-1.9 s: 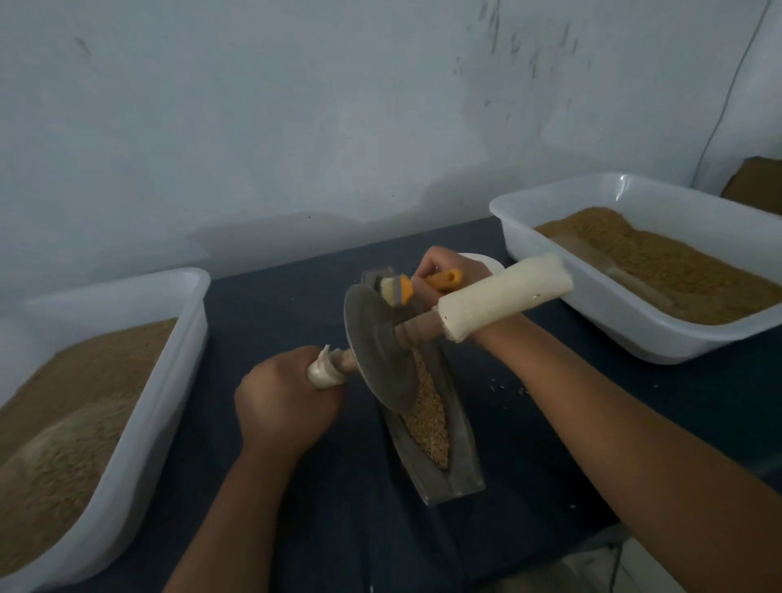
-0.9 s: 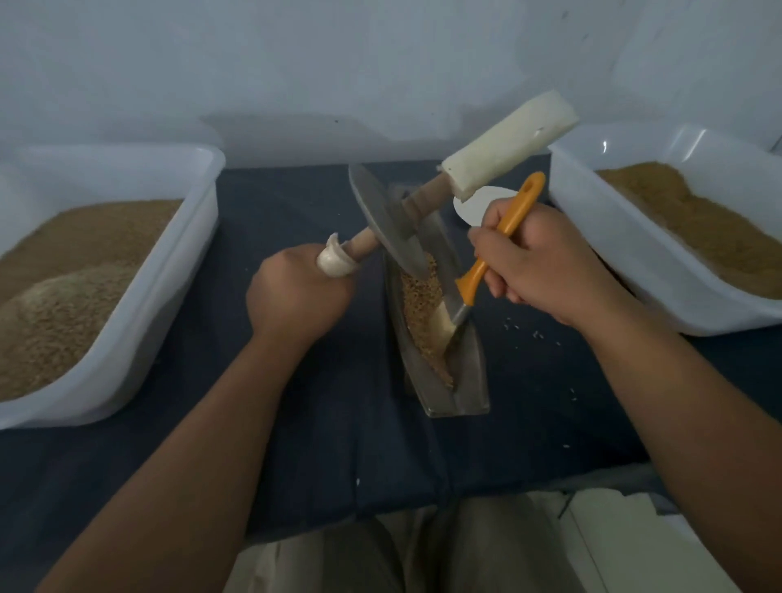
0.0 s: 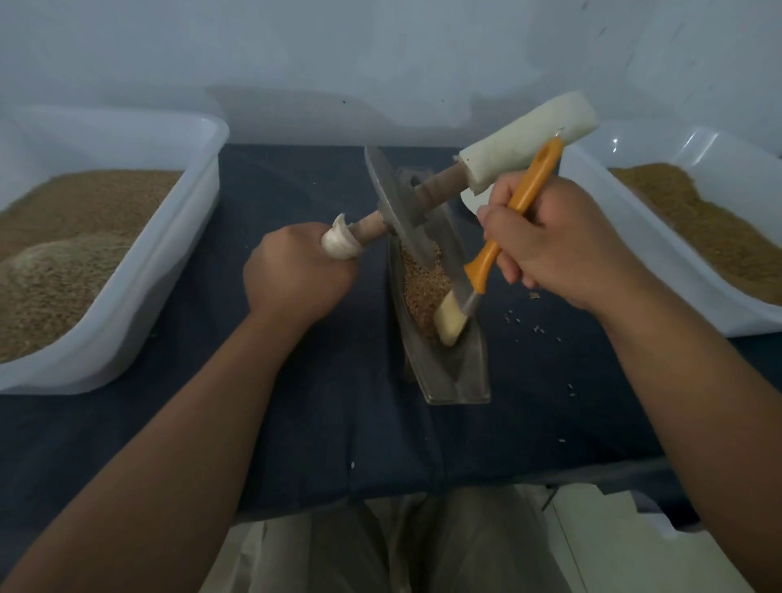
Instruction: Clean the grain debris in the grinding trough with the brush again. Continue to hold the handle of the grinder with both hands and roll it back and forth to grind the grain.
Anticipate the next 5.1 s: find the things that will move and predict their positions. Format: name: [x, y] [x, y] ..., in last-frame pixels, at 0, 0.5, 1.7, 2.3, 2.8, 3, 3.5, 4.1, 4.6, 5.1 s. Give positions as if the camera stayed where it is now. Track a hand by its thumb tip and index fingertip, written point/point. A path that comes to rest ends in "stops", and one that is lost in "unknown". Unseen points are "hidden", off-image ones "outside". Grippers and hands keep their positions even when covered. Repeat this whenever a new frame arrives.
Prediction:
metal grinding wheel with handles: [402, 209] [404, 209] [413, 231] [429, 261] [424, 229] [432, 267] [435, 259] [433, 258] [419, 228] [415, 214]
orange-handled brush: [489, 253] [475, 281] [567, 302] [615, 281] stops
left hand: [346, 242]/[333, 263] [350, 239]/[333, 266] [350, 253]/[333, 274] [354, 270]/[334, 277] [363, 249]/[339, 249] [363, 288]/[329, 288] [349, 270]/[335, 269] [353, 276]/[334, 273] [352, 252]/[338, 255] [366, 232]/[336, 234]
right hand: [477, 206]/[492, 238] [470, 232]/[488, 263] [613, 333]/[545, 290] [499, 279]/[524, 263] [491, 232]/[511, 230] [499, 274]/[523, 271] [497, 273]/[516, 276] [497, 271]/[517, 275] [484, 226]/[503, 226] [477, 215]/[503, 219]

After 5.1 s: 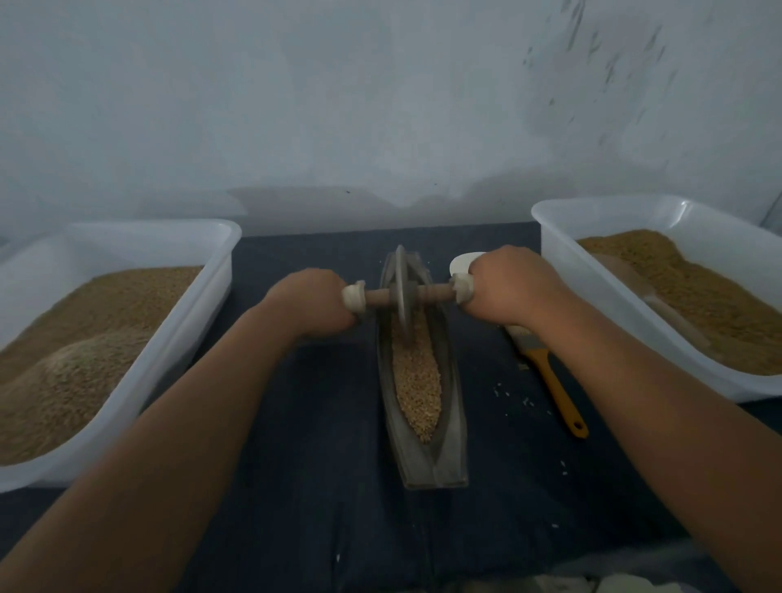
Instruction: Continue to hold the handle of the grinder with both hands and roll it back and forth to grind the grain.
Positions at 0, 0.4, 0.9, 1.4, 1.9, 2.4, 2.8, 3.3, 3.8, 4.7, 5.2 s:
metal grinding wheel with handles: [403, 295] [414, 330] [418, 351] [416, 356] [415, 328] [412, 304] [409, 299] [412, 314] [414, 339] [412, 312] [410, 303]
left hand: [359, 313]/[332, 316] [349, 347]/[326, 349] [337, 375]/[319, 377] [331, 382]/[314, 383] [341, 350]/[326, 351] [349, 321]/[332, 324] [354, 313]/[330, 318] [348, 333]/[326, 336] [336, 366]/[321, 361] [346, 330]/[328, 330] [349, 325]/[331, 329]
right hand: [460, 293]/[484, 296] [475, 331]/[502, 333] [493, 356]/[508, 358] [493, 354]/[512, 358] [476, 329]/[497, 334] [468, 298]/[490, 307] [462, 290]/[489, 302] [468, 310]/[488, 320] [486, 343]/[505, 346] [470, 305]/[495, 316] [463, 290]/[488, 303]

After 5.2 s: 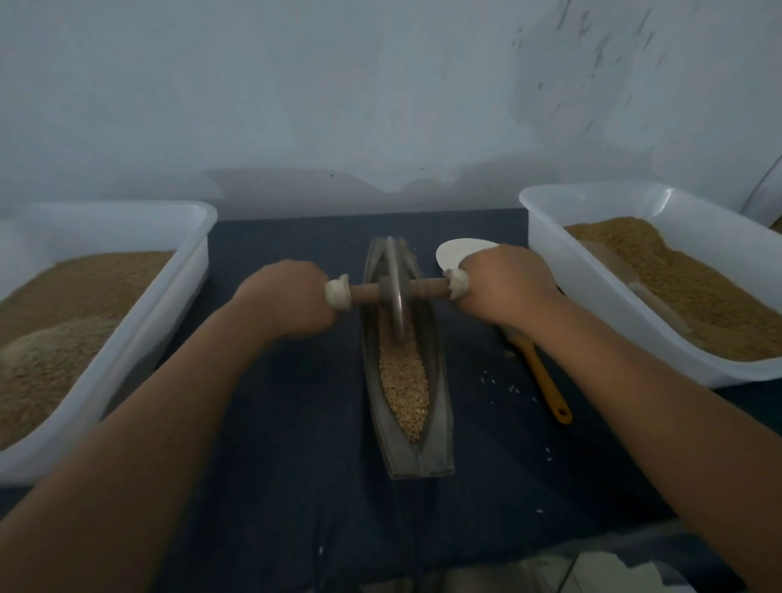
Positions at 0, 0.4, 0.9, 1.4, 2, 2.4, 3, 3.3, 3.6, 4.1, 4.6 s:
metal grinding wheel with handles: [395, 291] [394, 286] [396, 302] [402, 332] [403, 313] [405, 344] [415, 354] [392, 279] [403, 349] [411, 340] [404, 310]
left hand: [331, 313]/[314, 318] [338, 298]/[312, 306] [329, 322]/[310, 324] [319, 362]/[301, 362] [328, 330]/[309, 333] [309, 372]/[299, 368] [312, 380]/[297, 378] [338, 297]/[316, 303] [319, 374]/[295, 374] [319, 361]/[301, 360] [327, 333]/[312, 331]
right hand: [449, 277]/[475, 290] [451, 281]/[477, 292] [454, 296]/[482, 306] [470, 329]/[491, 336] [464, 317]/[487, 322] [489, 362]/[493, 358] [488, 370]/[502, 368] [451, 273]/[474, 285] [482, 348]/[507, 349] [479, 349]/[500, 352] [466, 311]/[486, 319]

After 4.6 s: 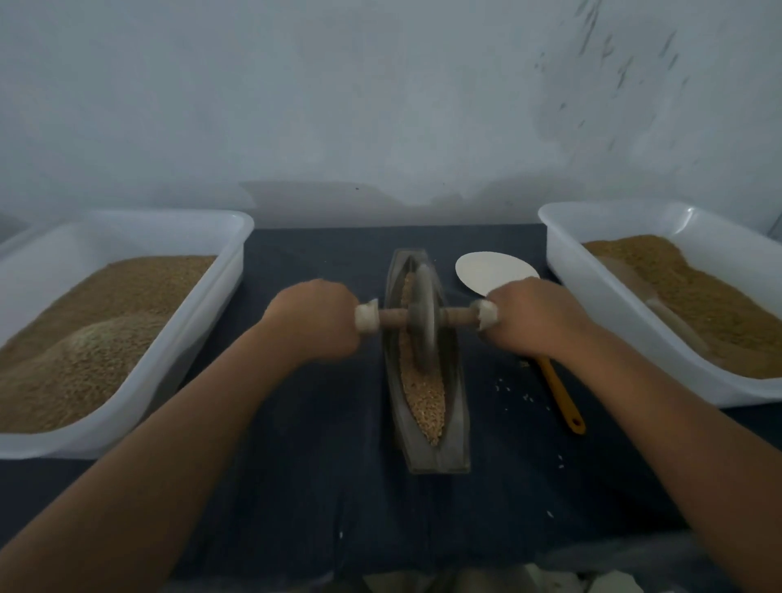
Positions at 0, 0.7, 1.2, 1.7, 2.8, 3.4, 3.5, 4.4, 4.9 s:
metal grinding wheel with handles: [424, 317] [426, 355] [422, 325] [412, 301] [410, 292] [421, 288] [416, 295] [423, 344] [428, 351]
left hand: [351, 336]/[337, 334] [344, 375]/[323, 374] [353, 333]/[334, 335] [358, 314]/[338, 320] [357, 298]/[337, 310] [368, 289]/[342, 291] [362, 298]/[339, 304] [350, 355]/[326, 361] [352, 359]/[329, 359]
right hand: [483, 321]/[502, 329] [497, 356]/[517, 357] [481, 326]/[506, 336] [478, 296]/[498, 301] [467, 284]/[490, 296] [470, 280]/[493, 302] [474, 288]/[498, 301] [490, 352]/[513, 353] [488, 364]/[516, 360]

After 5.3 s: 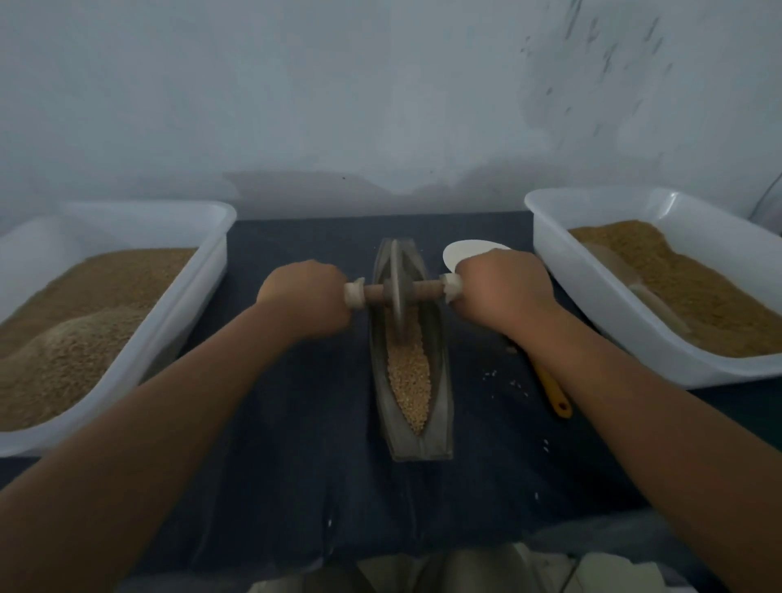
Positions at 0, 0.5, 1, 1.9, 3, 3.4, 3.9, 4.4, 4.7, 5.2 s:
metal grinding wheel with handles: [397, 291] [402, 284] [403, 290] [409, 335] [402, 310] [402, 283] [407, 318] [410, 343] [405, 279] [404, 284]
left hand: [344, 310]/[327, 312] [358, 283]/[332, 294] [352, 290]/[328, 303] [337, 349]/[317, 351] [346, 317]/[324, 329] [348, 292]/[328, 297] [344, 329]/[323, 333] [337, 357]/[313, 359] [360, 284]/[335, 288] [349, 295]/[331, 300]
right hand: [454, 285]/[475, 290] [457, 278]/[475, 291] [458, 288]/[482, 298] [477, 342]/[497, 336] [469, 306]/[487, 309] [460, 282]/[480, 287] [467, 323]/[492, 322] [482, 356]/[504, 344] [461, 279]/[480, 289] [457, 283]/[478, 291]

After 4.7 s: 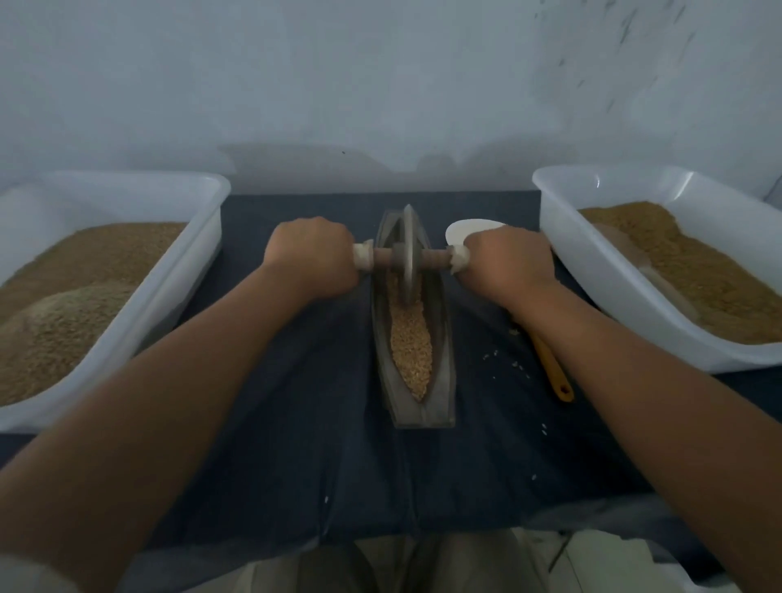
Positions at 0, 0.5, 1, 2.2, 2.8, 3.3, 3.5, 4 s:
metal grinding wheel with handles: [407, 257] [405, 262] [404, 291] [402, 265] [405, 257] [414, 278] [405, 261] [410, 248]
left hand: [360, 262]/[333, 266] [348, 273]/[329, 278] [344, 300]/[319, 307] [348, 279]/[327, 284] [354, 264]/[332, 270] [353, 282]/[330, 282] [352, 269]/[331, 275] [366, 260]/[337, 259]
right hand: [465, 258]/[484, 269] [461, 263]/[482, 271] [471, 294]/[493, 297] [459, 260]/[481, 272] [459, 252]/[480, 265] [463, 278]/[490, 295] [464, 256]/[486, 266] [461, 249]/[478, 259]

